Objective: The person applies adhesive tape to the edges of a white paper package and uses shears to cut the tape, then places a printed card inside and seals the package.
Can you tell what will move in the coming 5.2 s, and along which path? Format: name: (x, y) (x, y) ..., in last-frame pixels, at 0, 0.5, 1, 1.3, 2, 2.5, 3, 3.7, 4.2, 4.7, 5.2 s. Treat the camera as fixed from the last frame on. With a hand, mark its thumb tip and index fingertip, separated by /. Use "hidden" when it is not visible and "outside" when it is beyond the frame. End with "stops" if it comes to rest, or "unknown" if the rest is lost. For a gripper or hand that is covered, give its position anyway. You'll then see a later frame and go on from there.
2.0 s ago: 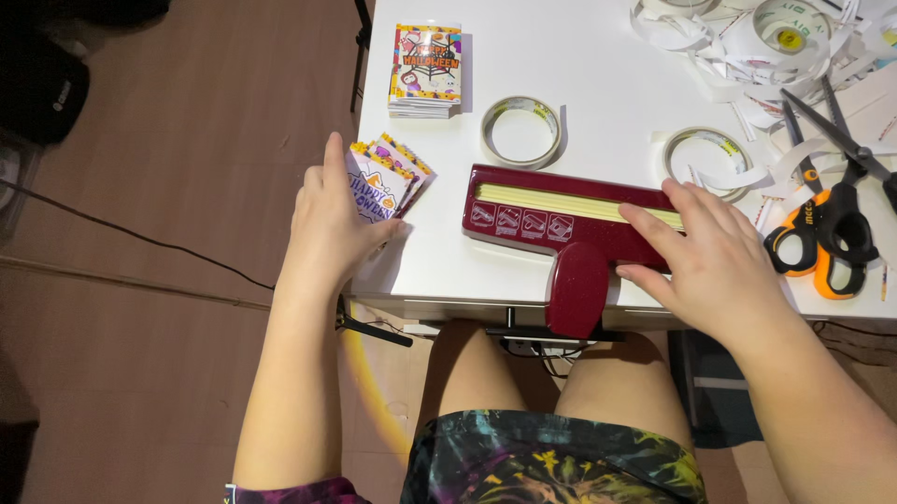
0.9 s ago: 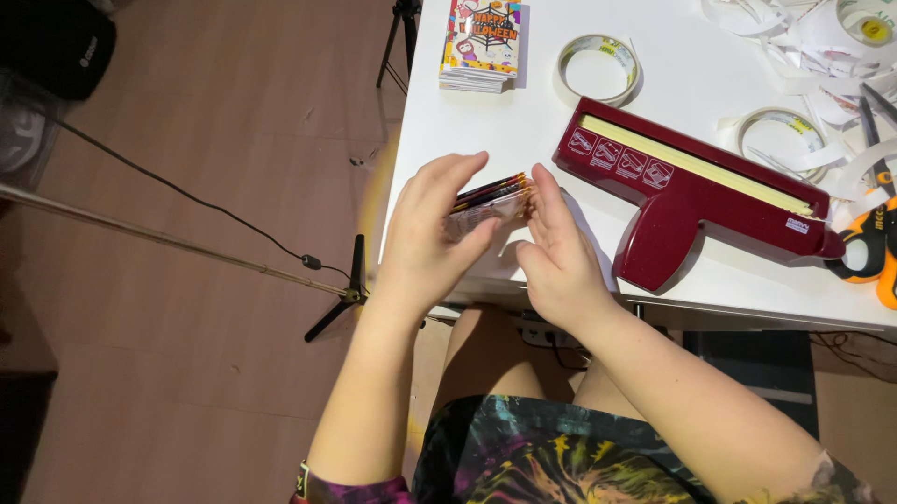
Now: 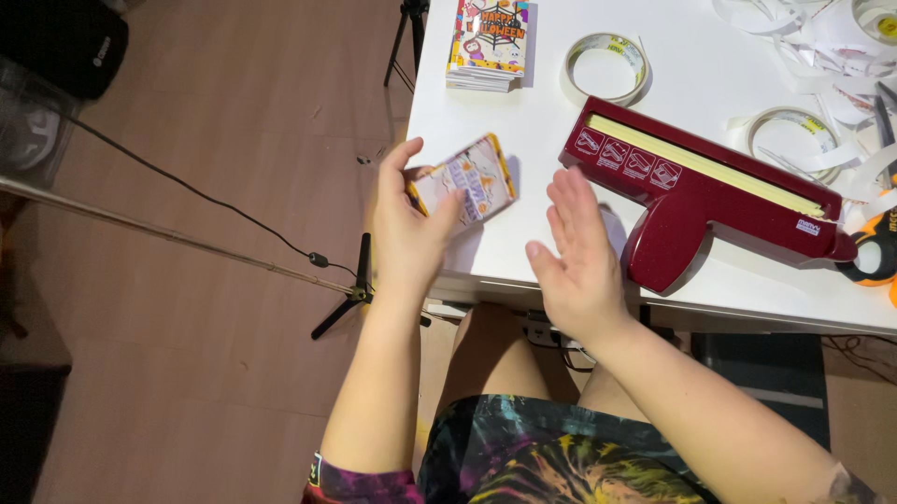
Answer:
bunch of Happy Halloween packets: (464, 186) (454, 149) (451, 127) (435, 136) stops
maroon paper crimper: (698, 186) (698, 186) (698, 186) (698, 186) (709, 183) outside outside (895, 93) stops
folded paper wrapper, white inside with Halloween print: (489, 35) (489, 35) (489, 35) (489, 35) outside (593, 177) (623, 227) (616, 228) (591, 229) (612, 225) (592, 217)
thin white tape roll with loose end: (790, 146) (790, 146) (790, 146) (790, 146) (790, 146) (790, 146) (790, 146) (790, 146) (790, 146) (790, 146) (758, 130)
left hand: (453, 194)/(411, 140) (432, 150)/(403, 122) (471, 157)/(417, 104) (518, 87)/(463, 40) (496, 46)/(491, 1) (564, 204)/(571, 174) (621, 278)/(620, 232) (594, 256)/(627, 220) (563, 243)/(551, 240) (593, 273)/(625, 254) (617, 280)/(627, 260)
right hand: (531, 249)/(575, 176) (631, 335)/(648, 300) (661, 292)/(677, 260) (633, 288)/(649, 253) (662, 261)/(668, 227) (887, 185)/outside (867, 168)/(884, 125) (617, 282)/(638, 229) (638, 263)/(645, 221) (696, 219)/(701, 190) (735, 156)/(738, 156)

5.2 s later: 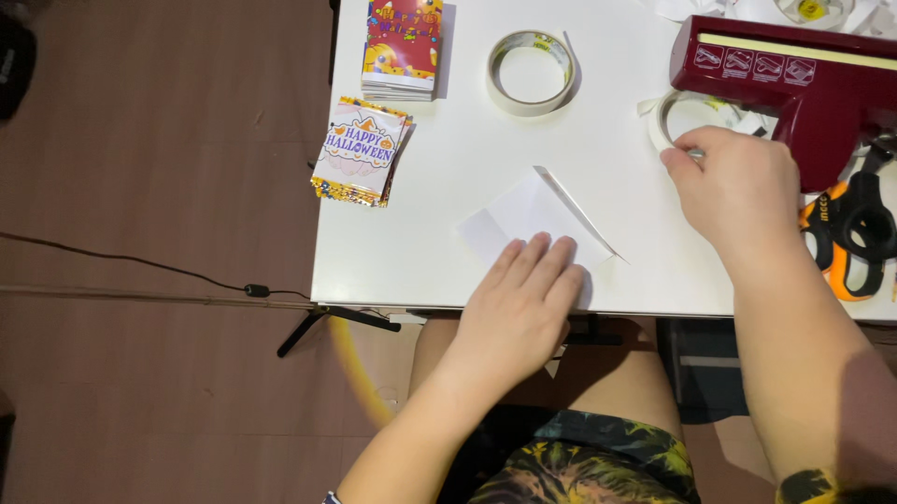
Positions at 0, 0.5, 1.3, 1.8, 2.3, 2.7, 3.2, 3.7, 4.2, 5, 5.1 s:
folded paper wrapper, white inside with Halloween print: (535, 227) (533, 225) (533, 225) (533, 225) (536, 223) (529, 216) (520, 221) (487, 233) (496, 221) (491, 202) (491, 202)
white tape roll: (531, 73) (531, 73) (531, 73) (531, 73) (531, 73) (531, 73) (531, 73) (531, 73) (531, 73) (613, 181) (619, 192)
thin white tape roll with loose end: (694, 123) (654, 174) (712, 181) (761, 255) (765, 190) (634, 160) (752, 144) (719, 129) (694, 149) stops
left hand: (563, 295)/(573, 272) (601, 286)/(583, 231) (644, 229)/(650, 187) (664, 294)/(676, 257) (570, 294)/(557, 235) (562, 303)/(556, 278) (517, 304)/(517, 290) (567, 320)/(585, 275) (591, 296)/(558, 241) (546, 248)/(546, 216) (546, 245)/(544, 228)
right hand: (674, 150)/(677, 149) (669, 223)/(674, 207) (699, 218)/(690, 192) (691, 281)/(681, 248) (659, 237)/(670, 224) (555, 227)/(567, 203) (672, 169)/(678, 164) (660, 189)/(702, 176) (601, 130)/(551, 78) (593, 242)/(611, 223) (569, 242)/(582, 219)

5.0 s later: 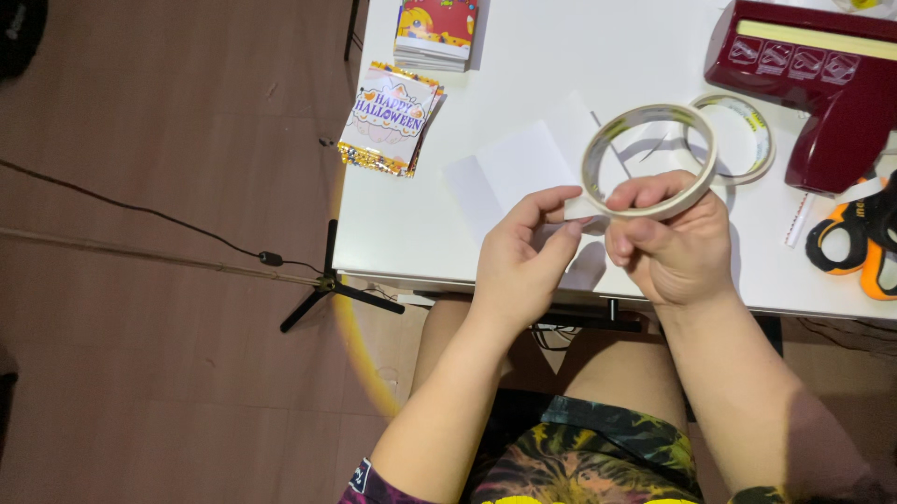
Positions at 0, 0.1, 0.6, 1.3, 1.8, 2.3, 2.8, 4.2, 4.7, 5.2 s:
folded paper wrapper, white inside with Halloween print: (526, 171) (526, 171) (526, 171) (537, 190) stops
white tape roll: (649, 162) (654, 174) (680, 151) (696, 184) (662, 178) (650, 185) (645, 189) (649, 166) (634, 166) (639, 167)
left hand: (577, 226)/(578, 194) (578, 222)/(575, 206) (578, 239)/(565, 202) (523, 267)/(525, 248) (527, 281)/(512, 275) (518, 282)/(526, 271) (521, 282)/(544, 256) (518, 288)/(542, 258) (621, 278)/(581, 215) (582, 296)/(555, 234)
right hand: (625, 223)/(644, 205) (600, 221)/(614, 200) (599, 193)/(612, 179) (608, 221)/(621, 202) (588, 223)/(593, 210) (579, 230)/(581, 217) (577, 233)/(580, 219) (594, 214)/(598, 196) (592, 218)/(594, 199) (588, 218)/(589, 199)

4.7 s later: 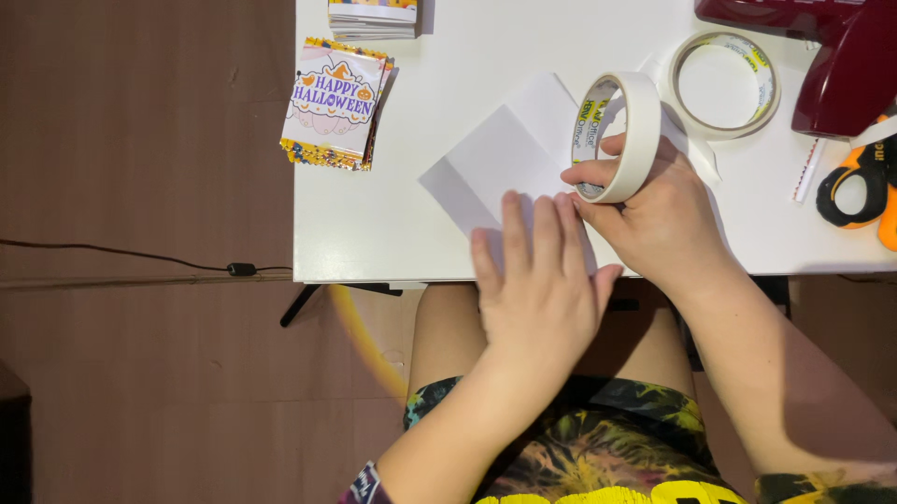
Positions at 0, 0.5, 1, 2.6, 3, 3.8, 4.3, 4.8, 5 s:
folded paper wrapper, white inside with Halloween print: (507, 165) (508, 169) (512, 173) (533, 175) (524, 180) (505, 169) stops
white tape roll: (615, 137) (623, 138) (628, 133) (533, 173) (533, 173) (514, 173) (503, 188) (499, 198) (497, 203)
orange and black scissors: (869, 171) (869, 171) (869, 171) (869, 171) (869, 171) (883, 171) (856, 199) (867, 213) (887, 194)
left hand: (610, 262)/(560, 197) (570, 283)/(534, 221) (612, 291)/(555, 224) (516, 269)/(535, 247) (504, 254)/(526, 233) (504, 225)/(512, 209) (493, 234)/(528, 221) (496, 245)/(522, 224) (491, 245)/(518, 231)
right hand: (575, 196)/(575, 174) (570, 196)/(570, 175) (593, 191)/(574, 169) outside unknown

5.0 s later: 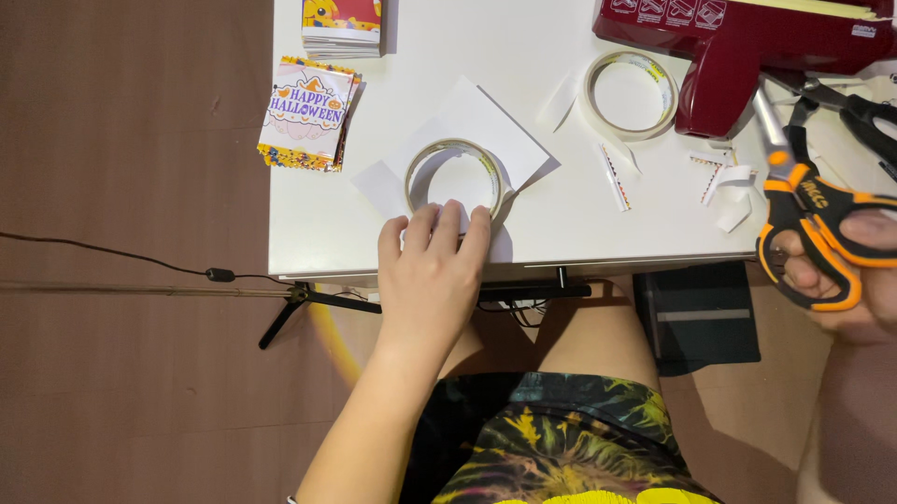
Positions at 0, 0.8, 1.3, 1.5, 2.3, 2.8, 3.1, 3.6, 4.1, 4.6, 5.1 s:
white tape roll: (454, 183) (456, 185) (465, 184) (463, 186) (462, 186) (464, 184) (467, 184) (466, 185) (466, 187) (454, 187) (457, 159)
orange and black scissors: (789, 179) (582, 289) (572, 300) (565, 288) (572, 278) (575, 279) (579, 275) (577, 282) (575, 284) (587, 291) (726, 231)
left hand: (453, 226)/(475, 213) (447, 242)/(471, 221) (463, 239)/(477, 222) (466, 240)/(477, 223) (460, 243)/(474, 227) (459, 239)/(475, 226) (464, 237)/(480, 226) (460, 246)/(475, 229) (453, 244)/(472, 233) (440, 238)/(459, 238) (437, 230)/(465, 213)
right hand: (840, 222)/(803, 241) (657, 361)/(576, 332) (641, 369)/(565, 344) (633, 352)/(557, 332) (645, 329)/(572, 322) (652, 334)/(575, 327) (659, 326)/(583, 322) (649, 334)/(585, 337) (645, 333)/(573, 322) (660, 329)/(582, 323) (734, 313)/(742, 236)

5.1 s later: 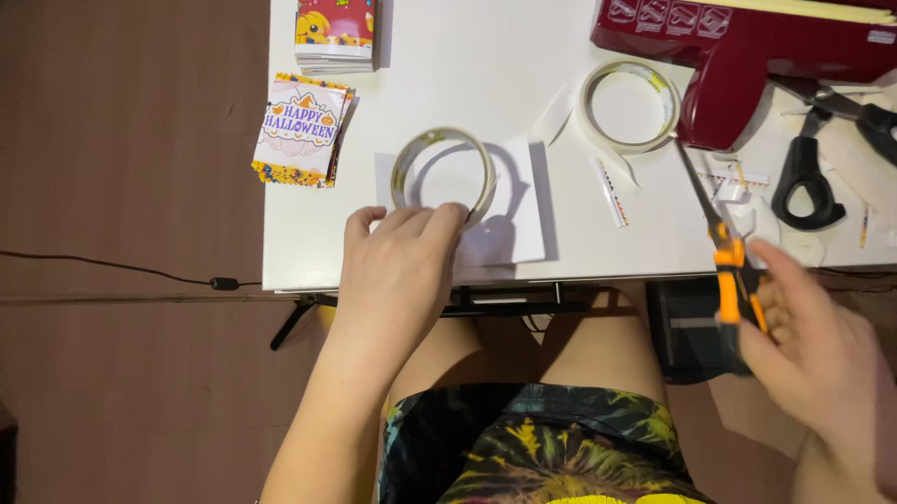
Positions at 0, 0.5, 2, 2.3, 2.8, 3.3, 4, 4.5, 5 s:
folded paper wrapper, white inside with Halloween print: (469, 203) (469, 203) (462, 207) (462, 209) (462, 214) (461, 214) (476, 232) (462, 231) (475, 189)
white tape roll: (443, 178) (497, 52) (492, 62) (492, 62) (492, 62) (492, 62) (497, 60) (577, 36) (555, 230)
orange and black scissors: (727, 249) (699, 167) (688, 153) stops
left hand: (425, 248)/(453, 231) (486, 108)/(504, 102) (469, 287)/(478, 255) (472, 283)/(477, 251) (418, 278)/(423, 247) (415, 279)/(413, 235) (447, 280)/(459, 278) (401, 283)/(411, 242) (494, 293)/(472, 237)
right hand: (738, 333)/(748, 251) (722, 234)/(730, 182) (505, 273)/(496, 252) (510, 272)/(497, 267) (508, 274)/(500, 267) (517, 292)/(524, 241) (540, 108)/(515, 75) (560, 104)/(562, 87) (569, 291)/(565, 267)

